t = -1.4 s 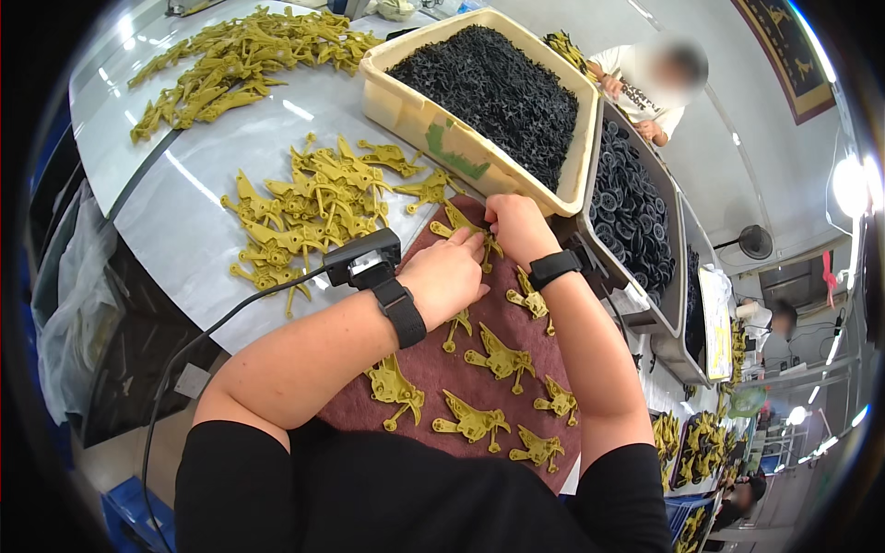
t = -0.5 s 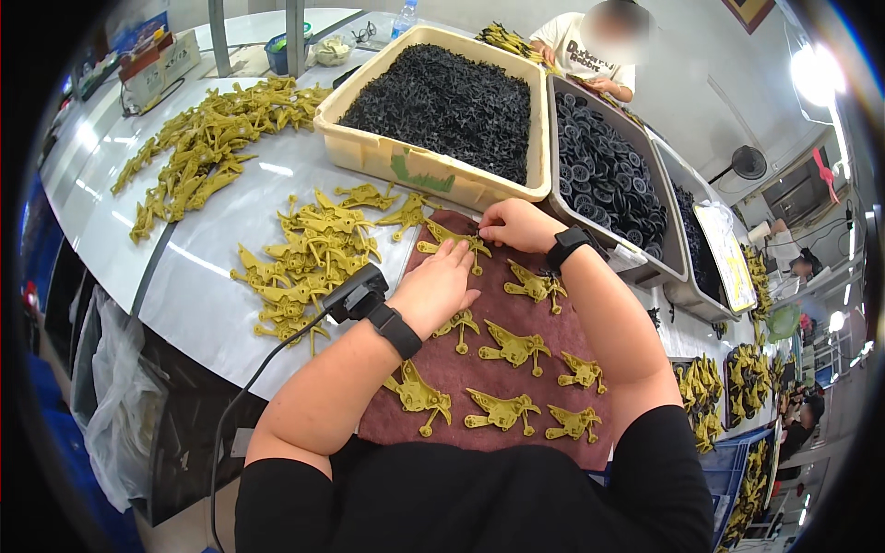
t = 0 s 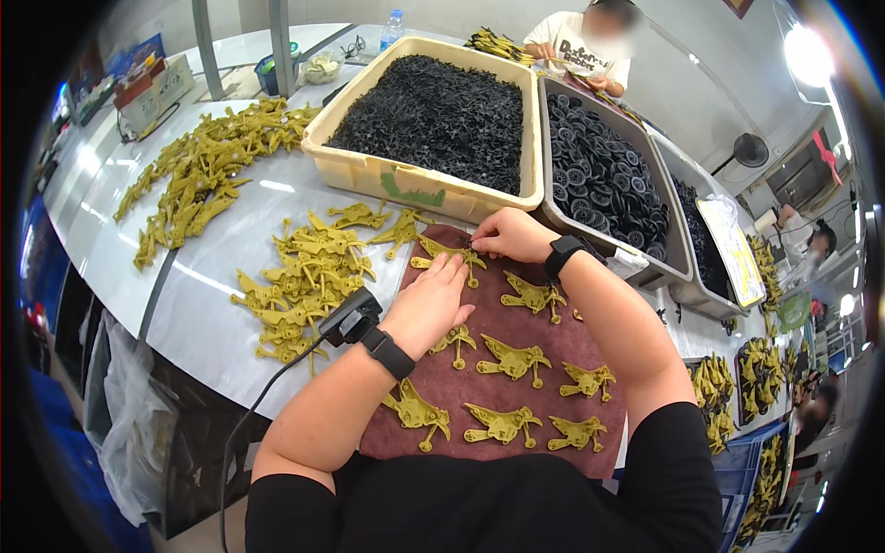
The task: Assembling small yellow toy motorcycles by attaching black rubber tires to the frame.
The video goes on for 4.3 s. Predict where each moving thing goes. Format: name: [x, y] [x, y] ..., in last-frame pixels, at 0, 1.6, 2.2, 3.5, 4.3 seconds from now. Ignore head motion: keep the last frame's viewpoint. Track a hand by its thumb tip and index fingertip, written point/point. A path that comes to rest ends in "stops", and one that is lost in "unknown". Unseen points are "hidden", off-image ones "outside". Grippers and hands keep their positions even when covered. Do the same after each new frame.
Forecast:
black toy handlebar: hidden hidden [649, 315] [641, 342] [617, 349]
left hand: [468, 310]/[462, 267] [460, 300]/[458, 263] [543, 399]/[558, 358] [572, 415]/[580, 383] [571, 415]/[576, 384]
right hand: [477, 248]/[476, 246] [638, 308]/[637, 304] [642, 322]/[645, 319] [634, 340]/[637, 326] [622, 352]/[622, 344]

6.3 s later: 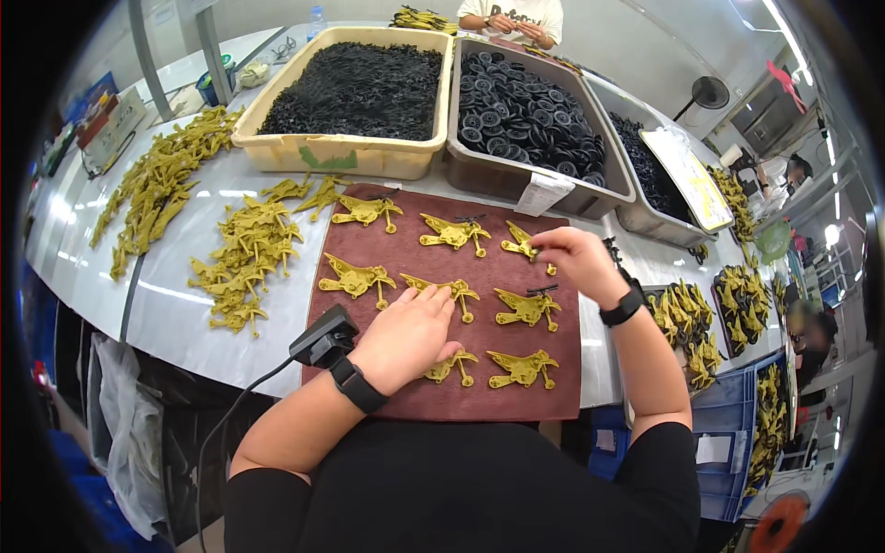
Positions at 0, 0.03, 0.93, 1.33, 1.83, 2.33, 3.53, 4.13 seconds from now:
black toy handlebar: [534, 253] [524, 257] [452, 278] [455, 277] stops
black toy handlebar: hidden hidden hidden hidden hidden [604, 248] [379, 243] [372, 263]
left hand: [452, 347]/[448, 305] [451, 345]/[446, 302] [455, 344]/[449, 302] [458, 341]/[449, 298] [448, 337]/[444, 297] [416, 336]/[418, 298] [375, 334]/[360, 288] [385, 332]/[365, 287]
right hand: [541, 257]/[533, 245] [530, 261]/[522, 250] [473, 277]/[464, 273] [456, 280]/[455, 274] [534, 238]/[528, 234] [603, 252]/[602, 242] [395, 249]/[381, 237] [392, 267]/[393, 260]

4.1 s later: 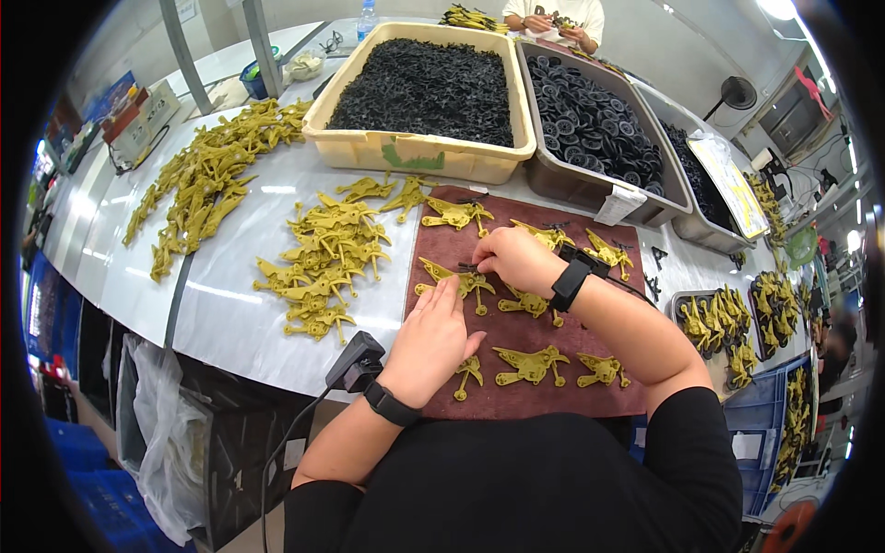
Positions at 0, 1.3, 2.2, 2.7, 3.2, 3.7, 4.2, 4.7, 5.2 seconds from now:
black toy handlebar: hidden hidden [657, 257] [655, 269] [637, 353] [624, 344] stops
left hand: [476, 334]/[456, 290] [470, 331]/[457, 292] [463, 327]/[454, 293] [578, 408]/[600, 379] [581, 407]/[601, 377] [583, 405]/[601, 376] [585, 405]/[601, 376] [583, 399]/[598, 375] [565, 414]/[585, 385]
right hand: [480, 270]/[480, 263] [484, 270]/[479, 266] [654, 237]/[657, 237] [656, 268]/[644, 260] [633, 357]/[626, 347] [622, 352]/[621, 344] [618, 349]/[616, 346] [615, 347]/[613, 345] [642, 277]/[644, 269]

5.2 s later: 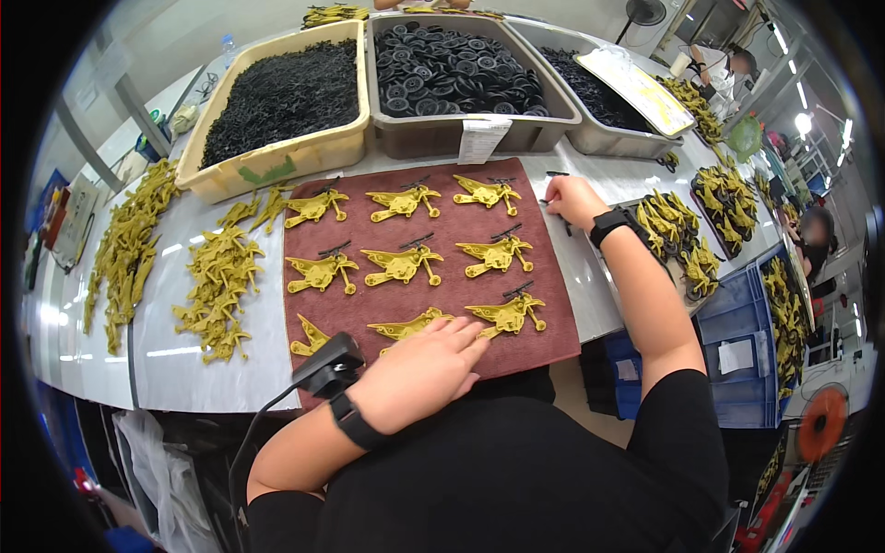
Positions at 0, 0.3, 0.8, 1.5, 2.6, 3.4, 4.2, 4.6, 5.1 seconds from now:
black toy handlebar: [545, 203] [509, 217] [449, 297] [420, 306] [428, 305] stops
black toy handlebar: hidden hidden [558, 219] [558, 219] [567, 218] [342, 332] [352, 328] [341, 325] [341, 325]
left hand: [472, 377]/[487, 340] [426, 385]/[427, 345] [429, 379]/[426, 340] [432, 377]/[427, 339] [427, 381]/[431, 340] [354, 393]/[346, 357] [360, 390]/[354, 356] [354, 387]/[348, 355] [346, 334]/[346, 299]
right hand: [550, 207]/[550, 198] [519, 217]/[516, 211] [468, 295]/[463, 287] [437, 302]/[435, 298] [568, 212]/[573, 196] [364, 328]/[368, 321] [379, 332]/[374, 318] [371, 302]/[376, 293] [553, 276]/[555, 269]

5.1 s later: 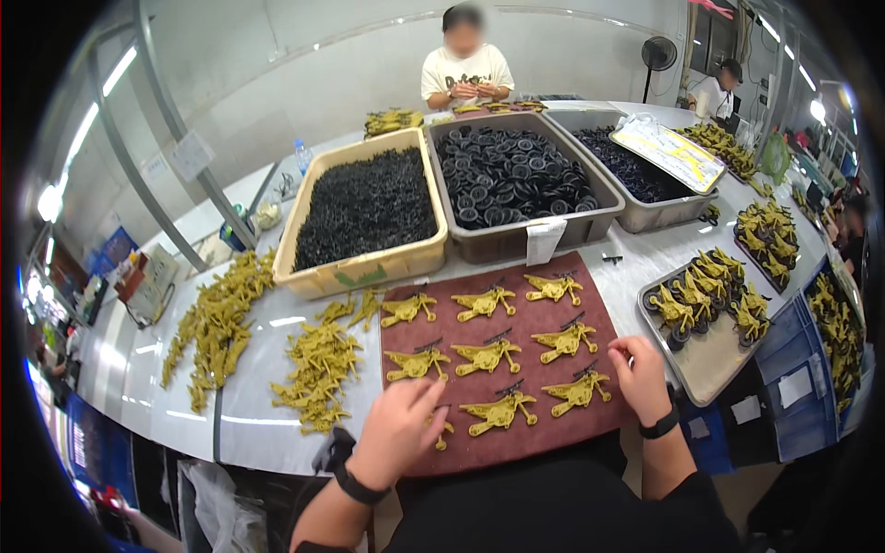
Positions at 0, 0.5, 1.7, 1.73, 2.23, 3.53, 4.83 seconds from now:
bunch of black toy wheels: hidden hidden [496, 208] [496, 207] [492, 199] [513, 279] [514, 290]
left hand: [442, 414]/[442, 386] [521, 228]/[486, 188] [499, 219]/[491, 200] [500, 219]/[491, 200] [498, 212]/[486, 199] [519, 275]/[521, 276] [516, 277]/[517, 280]
right hand: [614, 354]/[615, 348] [615, 370]/[625, 349] [619, 365]/[620, 354] [618, 366]/[620, 354] [617, 366]/[619, 355] [528, 305]/[524, 273] [581, 282]/[580, 281]

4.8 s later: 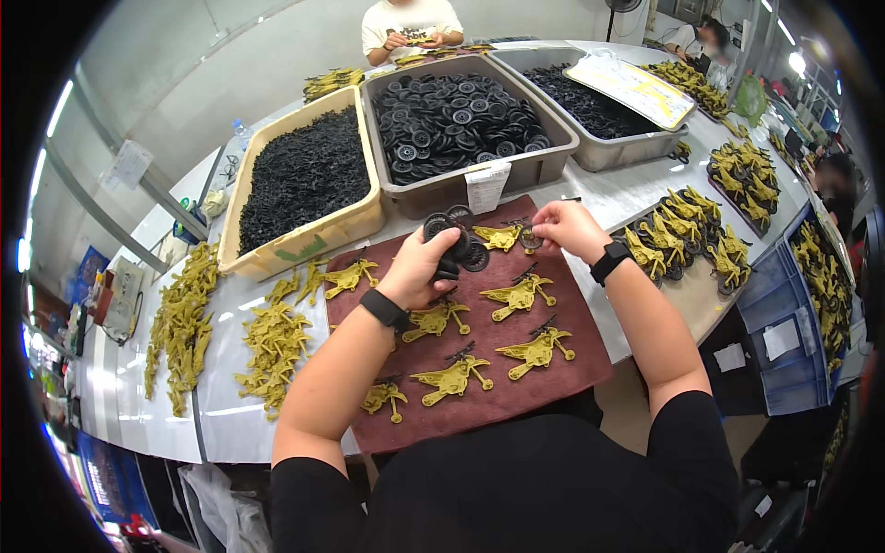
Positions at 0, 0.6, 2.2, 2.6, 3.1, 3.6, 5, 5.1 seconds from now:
bunch of black toy wheels: [454, 243] [454, 247] [393, 262] [378, 262] [368, 260] [370, 265] [301, 297] [299, 298]
black toy wheel: hidden hidden [424, 262] [402, 253] [463, 261] hidden hidden hidden
black toy wheel: hidden hidden hidden hidden [385, 250] [394, 257] [384, 274] [388, 274]
left hand: [455, 230]/[457, 232] [455, 239]/[456, 241] [395, 247]/[404, 245] [376, 244]/[383, 244] [369, 241]/[372, 238] [376, 248]/[379, 245] [301, 281]/[304, 276] [299, 283]/[304, 277]
right hand: [533, 227]/[532, 225] [508, 230]/[512, 230] [426, 262]/[430, 252] [403, 249]/[410, 245] [467, 255]/[473, 254] [406, 255]/[409, 251] [389, 265]/[391, 260] [391, 267]/[394, 262]

